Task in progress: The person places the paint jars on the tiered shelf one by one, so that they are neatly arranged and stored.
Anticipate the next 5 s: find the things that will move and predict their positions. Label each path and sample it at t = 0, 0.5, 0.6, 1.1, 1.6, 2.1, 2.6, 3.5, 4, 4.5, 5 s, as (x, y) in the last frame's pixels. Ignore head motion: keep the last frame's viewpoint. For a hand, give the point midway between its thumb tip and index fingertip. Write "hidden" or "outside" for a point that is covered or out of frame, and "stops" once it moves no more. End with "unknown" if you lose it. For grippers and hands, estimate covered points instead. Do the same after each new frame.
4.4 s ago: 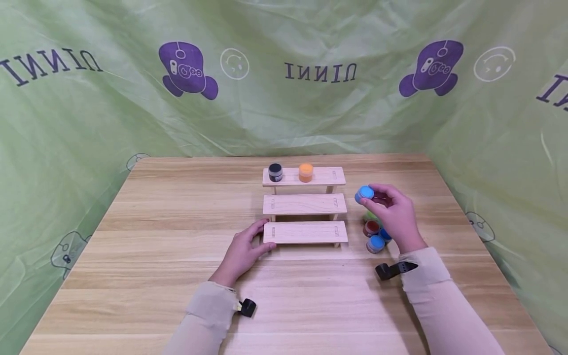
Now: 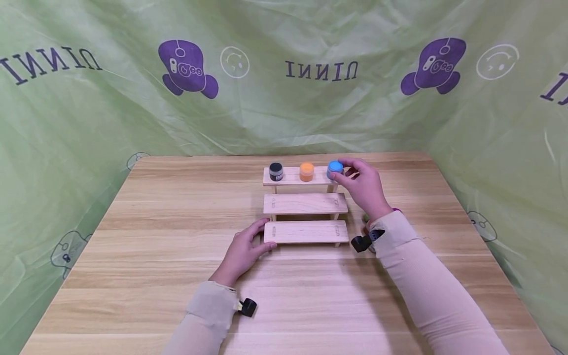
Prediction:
right hand: (334, 168) (338, 169) (339, 170) (343, 175) (350, 180) (360, 184) (373, 187) (392, 194) (400, 197) (403, 207) (400, 213)

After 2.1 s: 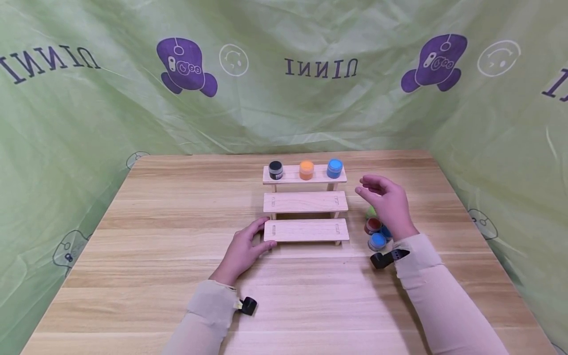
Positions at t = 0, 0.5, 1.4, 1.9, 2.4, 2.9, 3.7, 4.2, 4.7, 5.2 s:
magenta paint jar: (397, 213) (397, 213) (397, 213) (397, 213) (397, 213) (397, 213) (396, 215) (397, 206) (388, 203) (376, 202)
right hand: (360, 183) (374, 185) (392, 192) (400, 195) (404, 205) (401, 211) (399, 212) (402, 204) (392, 200) (379, 199)

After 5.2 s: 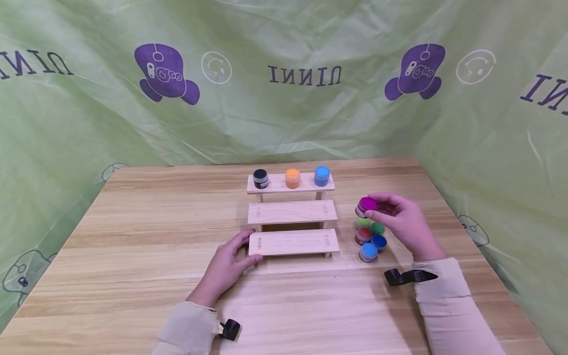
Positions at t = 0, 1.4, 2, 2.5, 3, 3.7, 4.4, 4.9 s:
magenta paint jar: (366, 207) (328, 209) (304, 211) (289, 210) (276, 211) (266, 210) stops
right hand: (369, 206) (329, 209) (304, 212) (288, 211) (274, 211) (263, 209) stops

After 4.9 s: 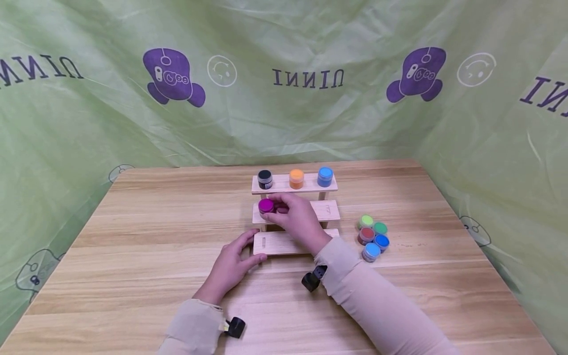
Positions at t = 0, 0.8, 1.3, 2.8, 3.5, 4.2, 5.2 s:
right hand: (264, 209) (275, 211) (286, 212) (325, 218) (341, 224) (356, 232) (374, 244)

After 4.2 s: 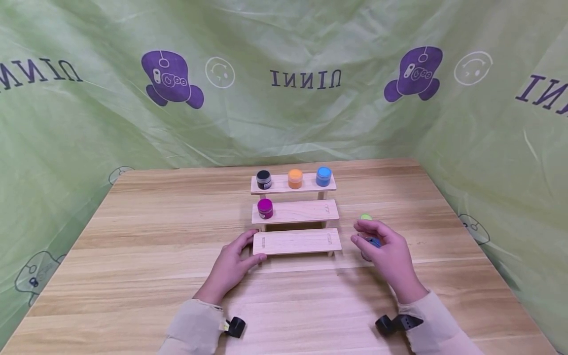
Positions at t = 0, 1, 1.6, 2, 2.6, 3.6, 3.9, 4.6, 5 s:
light blue paint jar: (370, 251) (370, 251) (370, 251) (370, 251) (366, 253) (361, 254) (362, 254) (359, 249) (349, 243)
right hand: (355, 231) (373, 243) (377, 247) (376, 248) (373, 250) (364, 252) (364, 253) (361, 247) (351, 242)

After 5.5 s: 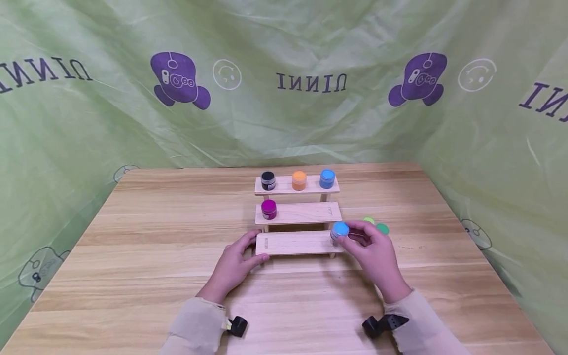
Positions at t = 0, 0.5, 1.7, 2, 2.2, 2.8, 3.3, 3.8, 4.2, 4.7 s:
light blue paint jar: (340, 233) (331, 221) (314, 214) (311, 213) (309, 211) (304, 209) stops
right hand: (342, 232) (333, 220) (316, 213) (313, 212) (310, 211) (304, 207) (302, 208) (302, 208) (303, 208) (307, 210)

